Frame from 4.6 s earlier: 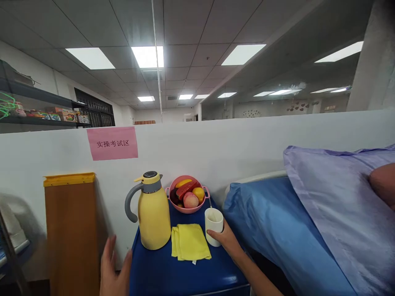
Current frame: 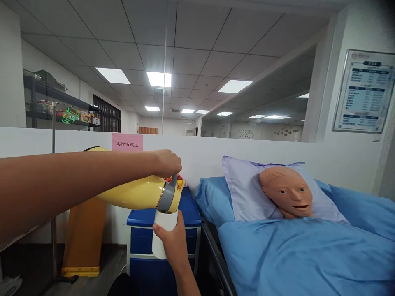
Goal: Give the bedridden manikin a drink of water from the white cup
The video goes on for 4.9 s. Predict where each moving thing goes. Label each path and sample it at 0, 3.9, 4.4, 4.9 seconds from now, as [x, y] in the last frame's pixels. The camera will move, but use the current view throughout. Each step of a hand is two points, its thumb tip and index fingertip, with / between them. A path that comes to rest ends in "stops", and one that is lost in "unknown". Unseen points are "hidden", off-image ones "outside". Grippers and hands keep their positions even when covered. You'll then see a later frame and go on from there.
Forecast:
right hand: [156, 225]/[166, 211] [163, 220]/[173, 209] stops

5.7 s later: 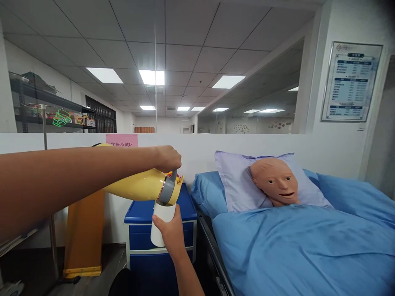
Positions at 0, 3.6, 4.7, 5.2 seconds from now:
yellow thermos jug: [138, 183] [146, 187] stops
white cup with straw: [162, 223] hidden [305, 238] [312, 219]
yellow cloth: hidden [166, 199] hidden [264, 216]
left hand: [170, 166]/[169, 169] [172, 205]/[172, 198] unknown

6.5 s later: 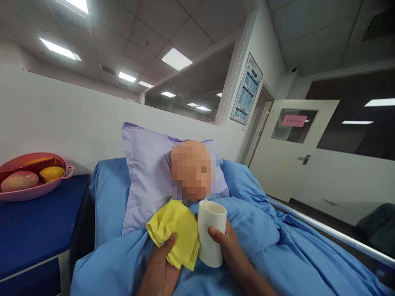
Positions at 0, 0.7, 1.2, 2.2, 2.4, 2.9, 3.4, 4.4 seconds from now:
yellow cloth: [175, 232] [175, 233] [177, 236] [177, 241] [176, 241] [176, 243] [177, 243] [176, 247]
left hand: [177, 233]/[175, 218] [178, 236]/[180, 221] [181, 238]/[181, 220] [178, 243]/[177, 225] [179, 242]/[177, 224] [178, 244]/[177, 226] [177, 245]/[177, 227] [176, 247]/[177, 229]

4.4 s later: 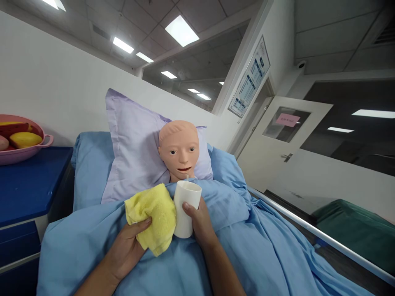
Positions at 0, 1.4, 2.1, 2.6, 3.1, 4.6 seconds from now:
white cup with straw: [186, 209] [185, 212] [202, 202] stops
yellow cloth: [152, 217] [142, 207] [193, 166] [184, 181] [192, 176] [186, 176]
left hand: [151, 216]/[155, 202] [143, 205]/[141, 192] [196, 178]/[207, 172] [186, 192]/[196, 185] [195, 188]/[203, 179] [194, 191]/[202, 183]
right hand: [182, 202]/[181, 192] [180, 207]/[181, 193] [205, 194]/[207, 185] [204, 193]/[206, 185] [210, 192]/[208, 184] [206, 192]/[205, 184]

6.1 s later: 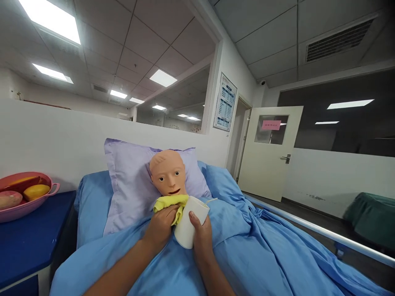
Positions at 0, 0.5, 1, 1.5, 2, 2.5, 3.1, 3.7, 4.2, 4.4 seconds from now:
white cup with straw: [191, 222] [190, 222] [188, 224] [181, 229] [177, 234] stops
yellow cloth: [172, 205] [172, 202] [160, 213] [154, 225] [151, 229] stops
left hand: [175, 216]/[183, 209] [178, 213]/[183, 204] [159, 211]/[160, 200] [152, 220]/[158, 216] [149, 224]/[155, 218] stops
right hand: [190, 211]/[192, 205] [189, 210]/[192, 205] [185, 214]/[189, 205] [176, 223]/[180, 212] [173, 227]/[173, 215] [170, 228]/[169, 217] stops

